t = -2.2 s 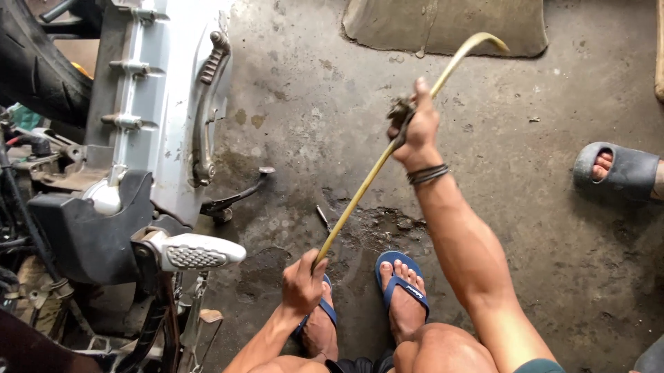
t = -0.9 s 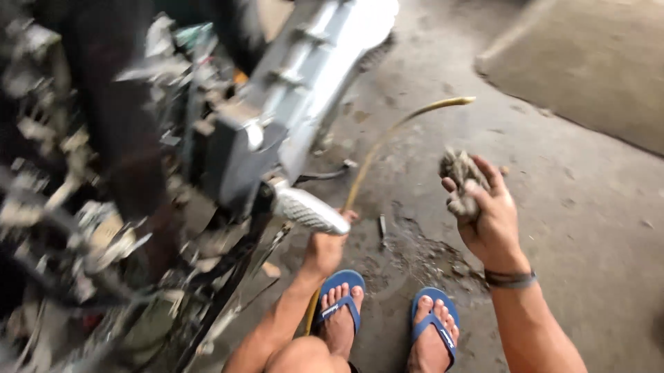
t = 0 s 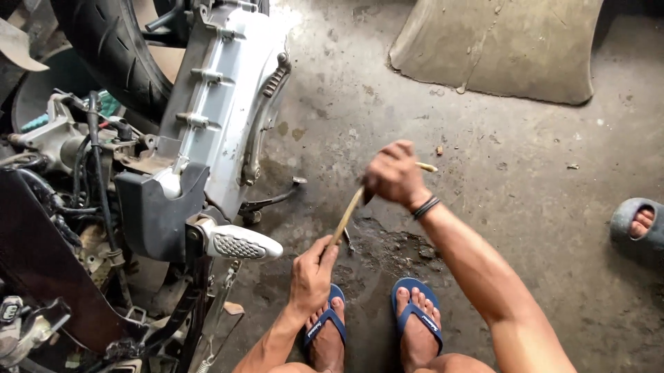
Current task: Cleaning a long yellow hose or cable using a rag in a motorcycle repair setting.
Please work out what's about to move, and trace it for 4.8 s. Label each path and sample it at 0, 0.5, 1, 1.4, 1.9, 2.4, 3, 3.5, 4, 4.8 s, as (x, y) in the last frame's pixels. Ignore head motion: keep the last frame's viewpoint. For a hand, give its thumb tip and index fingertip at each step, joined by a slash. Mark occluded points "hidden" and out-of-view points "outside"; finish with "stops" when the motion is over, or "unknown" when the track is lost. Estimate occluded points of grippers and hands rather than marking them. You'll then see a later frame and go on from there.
long yellow hose: (339, 230) (346, 226) (344, 230) (339, 217) (348, 225) (326, 185) (361, 164) (363, 163) (364, 188) (378, 176)
dirty grey rag: (369, 191) (378, 186) (357, 205) (383, 160) (396, 170) (463, 162) (338, 183) (354, 165) (400, 117) (352, 202)
left hand: (336, 248)/(340, 242) (337, 251)/(341, 243) (337, 248)/(340, 241) (332, 250)/(336, 241) (337, 251)/(339, 257) (321, 204)/(339, 211) (343, 189)/(352, 206) (346, 186)/(359, 202) (345, 202)/(362, 217) (348, 214)/(361, 232)
right hand: (364, 172)/(374, 181) (374, 166)/(385, 181) (353, 191)/(368, 200) (381, 160)/(385, 160) (399, 155)/(410, 169) (474, 154)/(468, 149) (359, 192)/(346, 185) (379, 167)/(368, 165) (405, 140)/(392, 135) (370, 207)/(355, 204)

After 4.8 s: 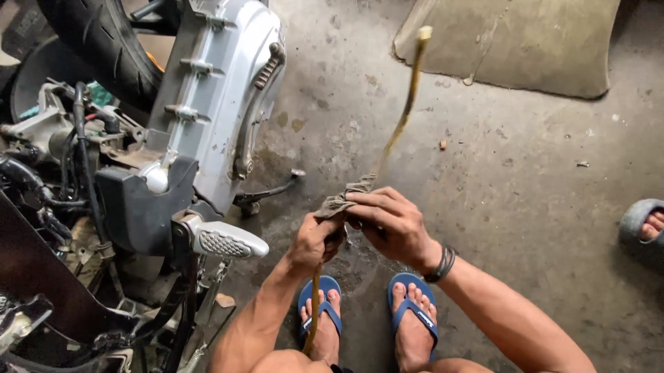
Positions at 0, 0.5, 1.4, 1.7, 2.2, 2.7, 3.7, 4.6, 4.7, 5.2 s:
long yellow hose: (371, 174) (360, 197) (359, 184) (352, 185) (356, 181) (361, 174) (350, 196) (351, 206) (355, 198) (354, 206)
dirty grey rag: (343, 201) (377, 144) (332, 203) (333, 195) (359, 150) (337, 192) (330, 212) (358, 189) (337, 211) (354, 194)
left hand: (341, 212)/(355, 231) (343, 213)/(358, 228) (339, 208)/(341, 242) (338, 212)/(352, 228) (340, 211)/(353, 219) (332, 226)/(339, 239) (335, 229)/(342, 243) (342, 229)/(350, 238) stops
right hand: (362, 206)/(346, 203) (385, 163)/(370, 156) (352, 206)/(335, 204) (353, 194)/(339, 193) (375, 161)/(360, 151) (356, 193)/(342, 188) (341, 220)/(329, 214) (363, 209)/(353, 198) (351, 229)/(337, 219) (372, 211)/(357, 197)

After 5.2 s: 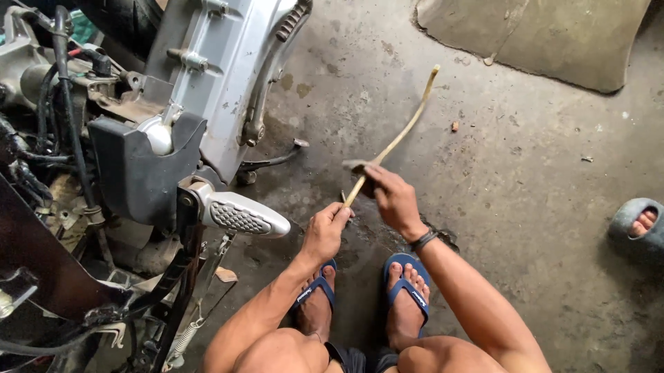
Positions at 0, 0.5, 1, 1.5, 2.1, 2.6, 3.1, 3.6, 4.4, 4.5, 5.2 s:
long yellow hose: (360, 182) (363, 185) (361, 184) (355, 182) (365, 174) (361, 176) (364, 177) (363, 161) (367, 158) (370, 157) (370, 152)
dirty grey rag: (361, 169) (368, 167) (344, 194) (356, 173) (351, 185) (370, 166) (373, 165) (363, 201) (365, 187) (363, 185) (359, 181)
left hand: (347, 209)/(353, 218) (345, 214)/(355, 219) (340, 215)/(344, 218) (341, 208)/(344, 212) (343, 206)/(346, 208) (345, 209)/(347, 210) (348, 215)/(350, 214) (350, 200)/(355, 195) stops
right hand: (378, 188)/(364, 173) (374, 180)/(367, 170) (350, 208)/(344, 199) (358, 184)/(355, 178) (353, 196)/(349, 190) (372, 167)/(369, 165) (375, 156)/(373, 154) (370, 193)/(369, 181) (364, 191)/(364, 181) (361, 188)/(361, 177) (361, 191)/(361, 190)

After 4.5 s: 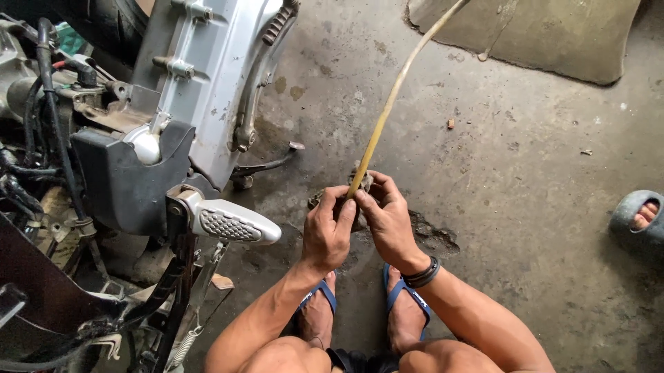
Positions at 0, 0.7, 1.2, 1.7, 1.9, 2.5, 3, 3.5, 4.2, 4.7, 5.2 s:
long yellow hose: (365, 161) (364, 155) (380, 167) (389, 176) (392, 176) (390, 171) (377, 170) (371, 167) (374, 162) (388, 170) (366, 156)
dirty grey rag: (359, 189) (354, 184) (341, 183) (367, 158) (383, 146) (377, 125) (356, 170) (348, 175) (348, 184) (371, 173) (355, 179)
left hand: (350, 201)/(354, 193) (347, 200)/(350, 194) (358, 208)/(355, 206) (369, 214)/(365, 206) (368, 217)/(364, 213) (359, 220)/(355, 217) (360, 210)/(360, 214) (354, 203)/(360, 211) (346, 209)/(353, 217) (348, 214)/(353, 215) (340, 199)/(352, 202)
right hand: (357, 192)/(357, 180) (357, 195)/(357, 194) (358, 186)/(347, 188) (411, 126)/(393, 141) (419, 129)/(397, 137) (426, 115)/(397, 113) (392, 137)/(370, 140) (374, 154)/(356, 168) (355, 179)/(349, 182) (411, 130)/(376, 156) (363, 189)/(364, 167)

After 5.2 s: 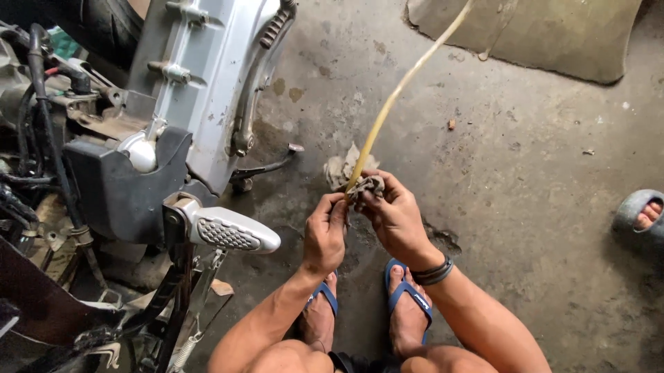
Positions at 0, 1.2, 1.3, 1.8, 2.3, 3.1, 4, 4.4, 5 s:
long yellow hose: (365, 153) (386, 164) (382, 162) (416, 154) (423, 151) (391, 174) (379, 163) (371, 161) (368, 155)
dirty grey rag: (354, 176) (387, 132) (383, 137) (412, 116) (472, 79) (410, 123) (365, 178) (357, 160) (340, 165)
left hand: (339, 198)/(351, 200) (358, 212)/(366, 217) (355, 210)/(363, 214) (368, 226)/(371, 228) (368, 238)/(372, 232) (366, 220)/(360, 220) (360, 208)/(354, 209) (353, 206)/(350, 210) (346, 202)/(347, 212)
right hand: (362, 187)/(363, 164) (407, 120)/(392, 138) (385, 148)/(375, 167) (454, 91)/(443, 104) (494, 58)/(472, 68) (410, 117)/(405, 137) (356, 171)/(360, 184) (349, 174)/(353, 184) (346, 172)/(352, 190)

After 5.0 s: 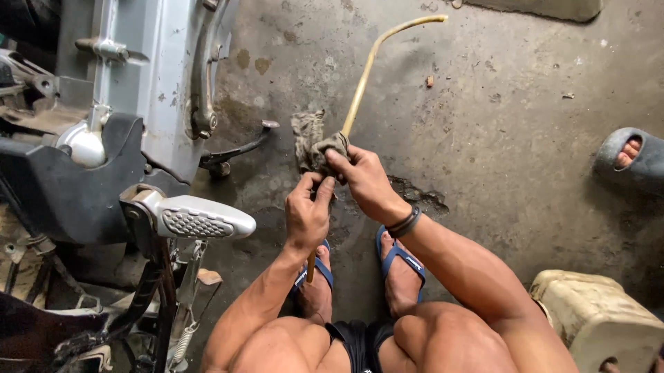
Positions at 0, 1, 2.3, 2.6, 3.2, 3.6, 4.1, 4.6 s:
long yellow hose: (345, 132) (348, 118) (311, 106) (336, 74) (375, 96) (373, 160) outside (266, 308)
dirty grey rag: (317, 145) (376, 189) (340, 147) (352, 150) (376, 154) (383, 208) (331, 360) (329, 269)
cream plastic stool: (600, 323) (600, 323) (479, 340) outside outside outside hidden hidden
left hand: (329, 183)/(331, 193) (360, 196)/(350, 185) (333, 161)/(323, 163) (342, 161)/(336, 161) (364, 168)/(358, 168) (366, 220)/(368, 203) outside/(308, 324) (271, 353)/(271, 318)
right hand: (325, 152)/(333, 170) (401, 219)/(408, 192) outside outside outside (487, 356)/(490, 344) (339, 332)/(326, 304) (331, 284)/(337, 240)

